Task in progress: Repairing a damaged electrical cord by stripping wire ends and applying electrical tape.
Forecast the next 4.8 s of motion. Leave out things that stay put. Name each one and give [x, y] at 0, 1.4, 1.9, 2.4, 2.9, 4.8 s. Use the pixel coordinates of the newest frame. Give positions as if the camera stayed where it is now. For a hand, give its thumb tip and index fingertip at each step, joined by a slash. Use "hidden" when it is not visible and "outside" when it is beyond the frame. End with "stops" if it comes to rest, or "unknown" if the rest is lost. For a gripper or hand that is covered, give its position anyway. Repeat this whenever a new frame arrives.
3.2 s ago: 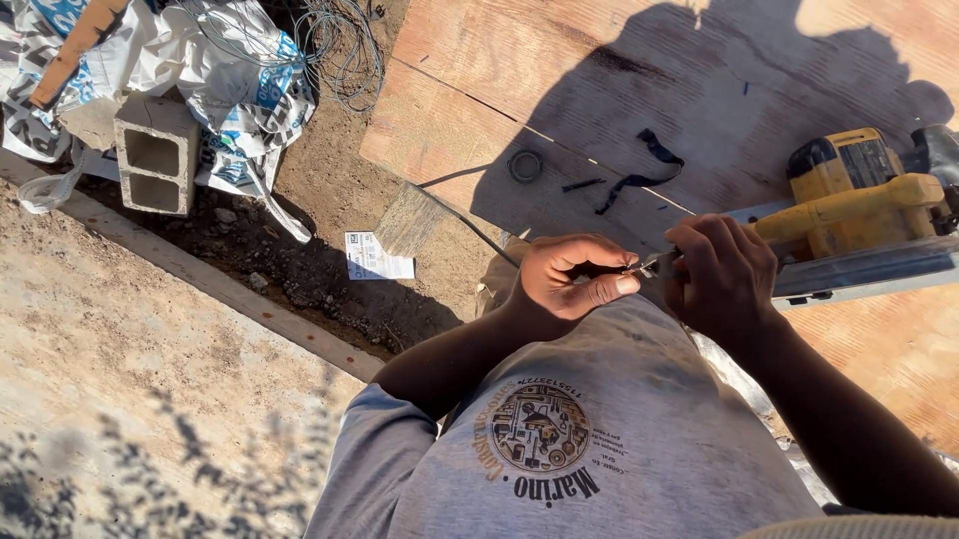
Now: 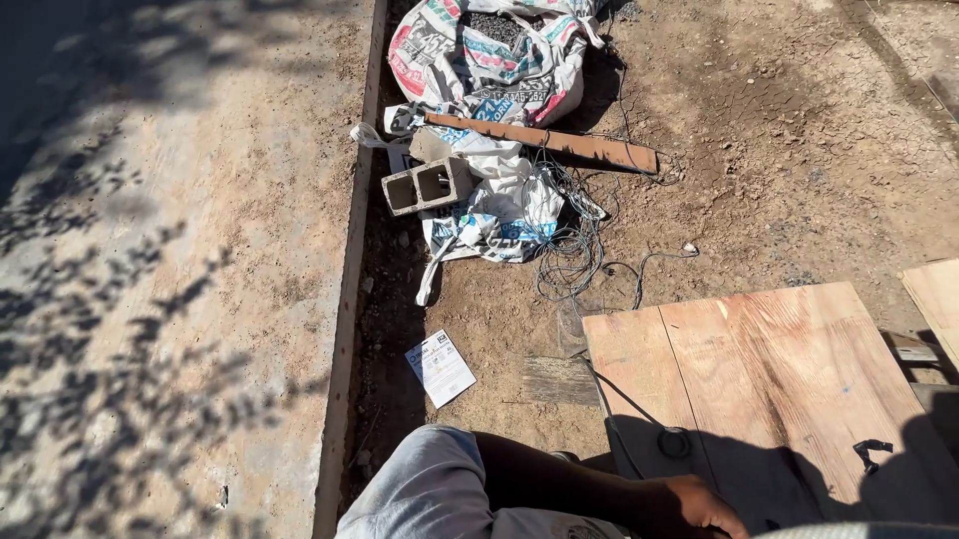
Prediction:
black electrical cord with stripped wire ends: hidden [758, 514] [781, 518] [778, 512] [776, 514] hidden
left hand: outside [775, 507]/[789, 506] [787, 511]/[799, 517] [777, 516]/[809, 481] [795, 526]/[779, 509] unknown
right hand: [742, 510]/[731, 510] [787, 507]/[791, 493] [785, 524]/[790, 513] [785, 520]/[781, 520] [782, 517]/[783, 512] unknown

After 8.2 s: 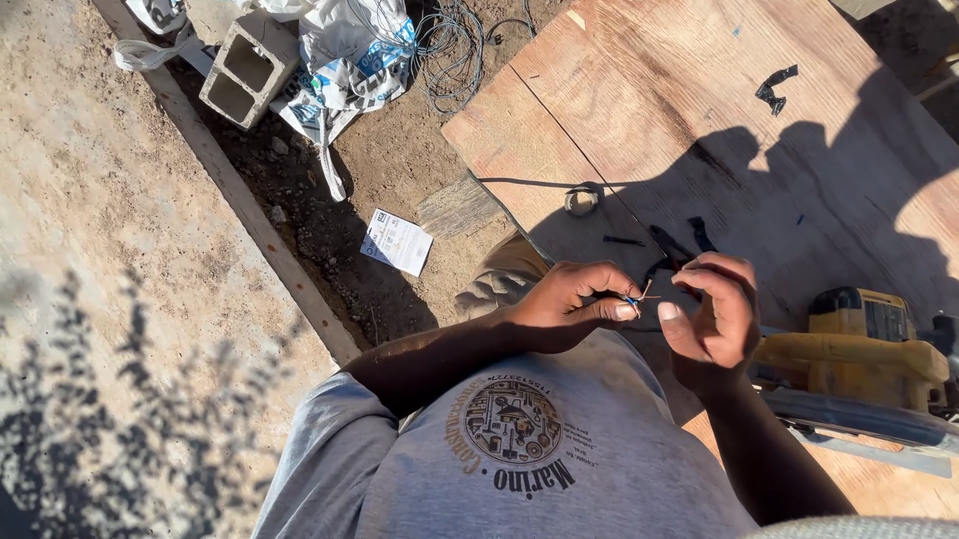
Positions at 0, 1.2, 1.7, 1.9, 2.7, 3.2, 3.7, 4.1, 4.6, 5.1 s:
black electrical cord with stripped wire ends: [629, 301] [642, 329] [639, 329] [639, 331] [637, 329] [639, 332] [639, 332] [639, 332] [634, 327] [636, 314]
left hand: [634, 307]/[636, 300] [641, 333]/[655, 323] [635, 334]/[648, 328] [635, 334]/[649, 332] [634, 334]/[648, 330] [633, 341]/[649, 330] [636, 340]/[651, 331] [634, 340]/[648, 334] [642, 338]/[654, 328] [641, 333]/[653, 291]
right hand: [663, 304]/[680, 282] [664, 327]/[668, 337] [655, 330]/[657, 323] [676, 323]/[660, 313] [663, 329]/[665, 308] [678, 312]/[670, 296] [656, 321]/[648, 320] [656, 323]/[647, 310] [649, 329]/[655, 329] [659, 308]/[662, 308]

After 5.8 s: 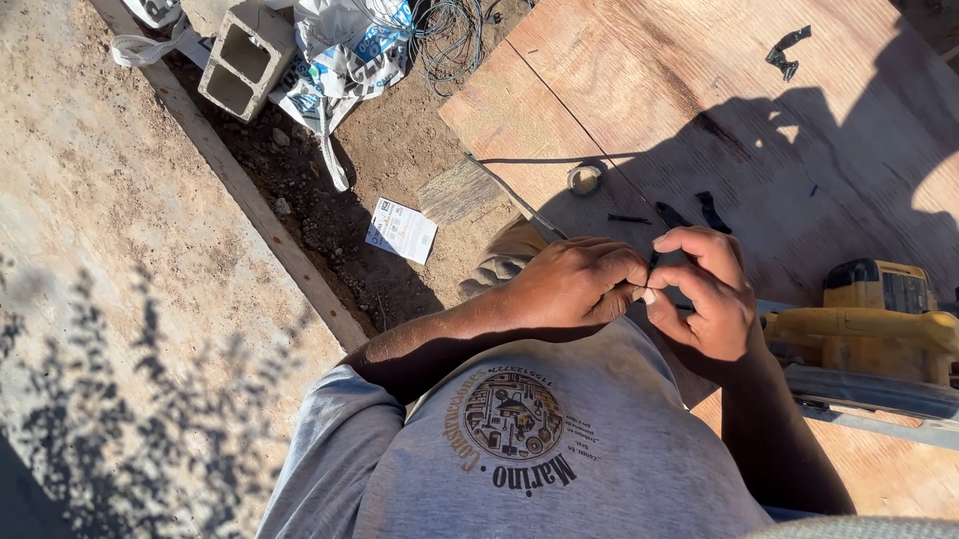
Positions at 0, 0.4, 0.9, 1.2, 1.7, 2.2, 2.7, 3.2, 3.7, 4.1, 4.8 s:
black electrical cord with stripped wire ends: [644, 281] [641, 282] [666, 255] [669, 236] [657, 238] [719, 260] [723, 274] [715, 258] [724, 276] [718, 282] [712, 305]
left hand: [644, 287]/[642, 282] [641, 293]/[658, 268] [663, 261]/[674, 267] [673, 246]/[697, 242] [662, 243]/[677, 246] [712, 266]/[738, 266] [725, 275]/[740, 272] [721, 271]/[734, 260] [721, 275]/[746, 269] [720, 290]/[729, 287] [714, 308]/[739, 306]
right hand: [650, 284]/[656, 283] [662, 281]/[665, 283] [700, 259]/[712, 232] [685, 231]/[696, 214] [670, 228]/[681, 207] [732, 262]/[739, 248] [742, 275]/[747, 274] [736, 267]/[739, 287] [774, 304]/[783, 296] [741, 308]/[752, 309] [753, 320]/[783, 300]

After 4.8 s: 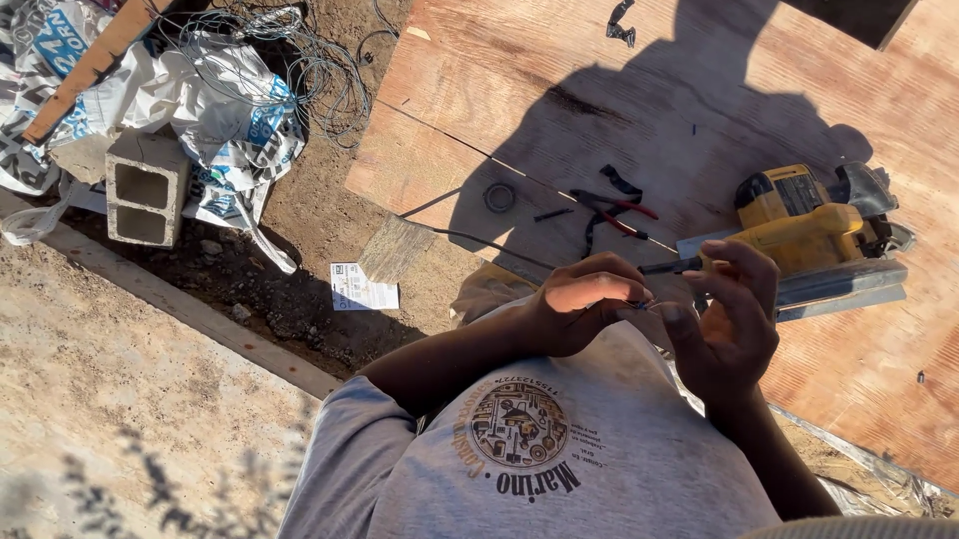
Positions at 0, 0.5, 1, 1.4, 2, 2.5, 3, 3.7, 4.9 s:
black electrical cord with stripped wire ends: [629, 304] [623, 297] [619, 303] [621, 296] [611, 296] [615, 294] [612, 293] [617, 304] [619, 296]
left hand: [632, 306]/[649, 299] [630, 302]/[636, 287] [625, 293]/[626, 295] [628, 295]/[629, 295] [620, 289]/[620, 297] [625, 292]/[622, 295] [625, 288]/[620, 296] [630, 297]/[626, 303] [625, 290]/[627, 296]
right hand: [665, 305]/[682, 277] [638, 323]/[655, 315] [652, 297]/[648, 298] [642, 292]/[647, 298] [678, 309]/[682, 303] [636, 304]/[649, 297] [633, 296]/[648, 303] [653, 300]/[652, 303] [648, 301]/[650, 298]

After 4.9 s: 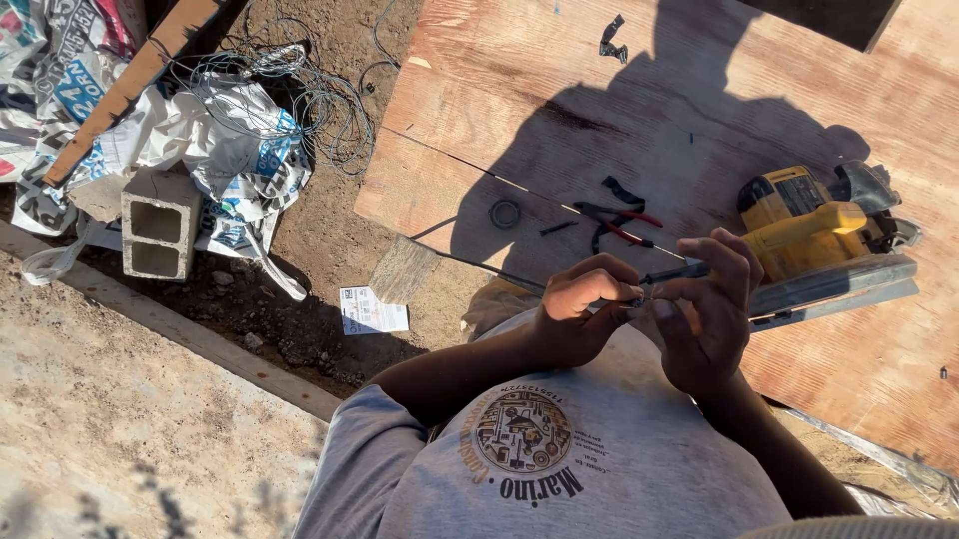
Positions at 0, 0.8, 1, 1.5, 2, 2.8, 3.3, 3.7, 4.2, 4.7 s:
black electrical cord with stripped wire ends: [629, 301] [628, 301] [628, 306] [630, 323] [626, 312] [637, 291] [626, 293] [628, 289] [620, 291] [597, 307]
left hand: [635, 294]/[636, 300] [637, 301]/[634, 303] [636, 307]/[635, 304] [639, 326]/[644, 323] [642, 314]/[639, 312] [621, 278]/[634, 284] [621, 292]/[630, 276] [623, 288]/[637, 273] [608, 293]/[629, 270] [588, 302]/[604, 285]
right hand: [658, 304]/[660, 301] [681, 284]/[668, 313] [652, 309]/[650, 293] [664, 315]/[658, 326] [649, 324]/[650, 311] [662, 286]/[652, 272] [642, 285]/[635, 285] [643, 282]/[645, 280] [637, 291]/[635, 291] [606, 294]/[605, 297]

